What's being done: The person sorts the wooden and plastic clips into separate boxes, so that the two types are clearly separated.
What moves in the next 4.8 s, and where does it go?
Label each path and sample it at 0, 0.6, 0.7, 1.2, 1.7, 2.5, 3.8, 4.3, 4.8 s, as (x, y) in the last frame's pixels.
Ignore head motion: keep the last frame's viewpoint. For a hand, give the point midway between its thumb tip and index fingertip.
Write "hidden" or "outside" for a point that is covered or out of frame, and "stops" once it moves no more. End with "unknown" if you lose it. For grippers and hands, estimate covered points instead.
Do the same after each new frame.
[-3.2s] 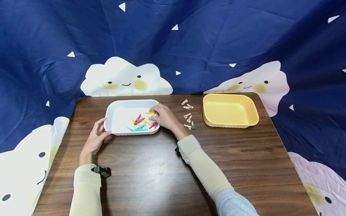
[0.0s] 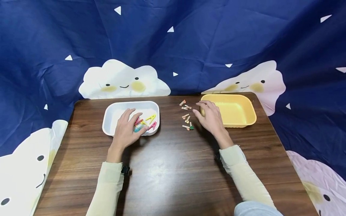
small wooden clip with pale decoration: (186, 127) (186, 127) (186, 127) (186, 127) (186, 127) (186, 126) (186, 125) (184, 124) (187, 119)
left hand: (149, 121) (163, 117) (166, 117) (179, 116) (187, 121) (192, 126) (190, 126) (189, 124) (193, 119)
right hand: (199, 107) (224, 105) (229, 104) (247, 107) (257, 110) (256, 116) (257, 119) stops

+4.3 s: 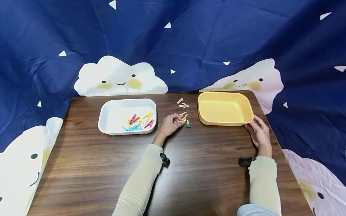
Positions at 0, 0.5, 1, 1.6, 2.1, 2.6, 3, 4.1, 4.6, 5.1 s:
small wooden clip with pale decoration: (181, 122) (184, 117) (193, 113) (202, 112) (213, 118) stops
left hand: (186, 122) (190, 117) (197, 113) (205, 112) (208, 114) (194, 113) (189, 117) stops

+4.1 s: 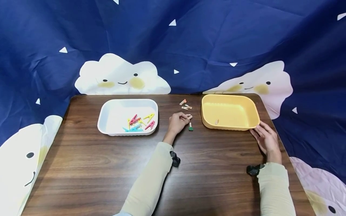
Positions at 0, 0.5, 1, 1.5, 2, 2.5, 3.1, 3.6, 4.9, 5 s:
small wooden clip with yellow decoration: (189, 118) (187, 118) (187, 116) (186, 116) (188, 114) (193, 113) (203, 113) (208, 117) (212, 122) (212, 122)
left hand: (193, 119) (191, 119) (191, 119) (191, 118) (193, 116) (198, 115) (209, 114) (212, 115) (194, 113) (193, 113)

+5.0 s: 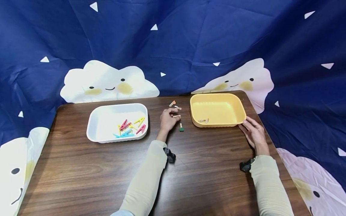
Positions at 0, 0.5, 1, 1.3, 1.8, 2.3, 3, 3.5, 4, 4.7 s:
small wooden clip with orange decoration: (176, 116) (176, 116) (176, 115) (175, 114) (176, 113) (179, 112) (190, 113) (194, 112) (199, 119) (199, 119)
left hand: (183, 114) (181, 116) (182, 115) (181, 114) (182, 114) (184, 112) (195, 113) (200, 112) (202, 114) (192, 115)

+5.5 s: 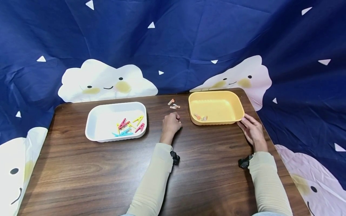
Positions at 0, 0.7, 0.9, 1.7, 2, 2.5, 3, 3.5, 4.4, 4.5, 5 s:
small wooden clip with green decoration: (179, 122) (182, 123) (182, 123) (183, 121) (187, 119) (192, 117) (195, 116) hidden hidden hidden hidden
left hand: (183, 121) (186, 122) (187, 121) (188, 118) (192, 115) (197, 113) (199, 111) (197, 111) (182, 108) stops

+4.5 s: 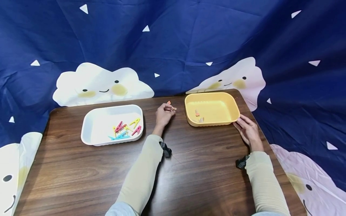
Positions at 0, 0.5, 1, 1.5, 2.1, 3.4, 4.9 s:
small pale wooden clip: (169, 109) (170, 109) (171, 111) (171, 109) (172, 108) (183, 108) (193, 112)
left hand: (177, 109) (176, 110) (177, 112) (176, 110) (177, 107) (188, 108) (196, 110)

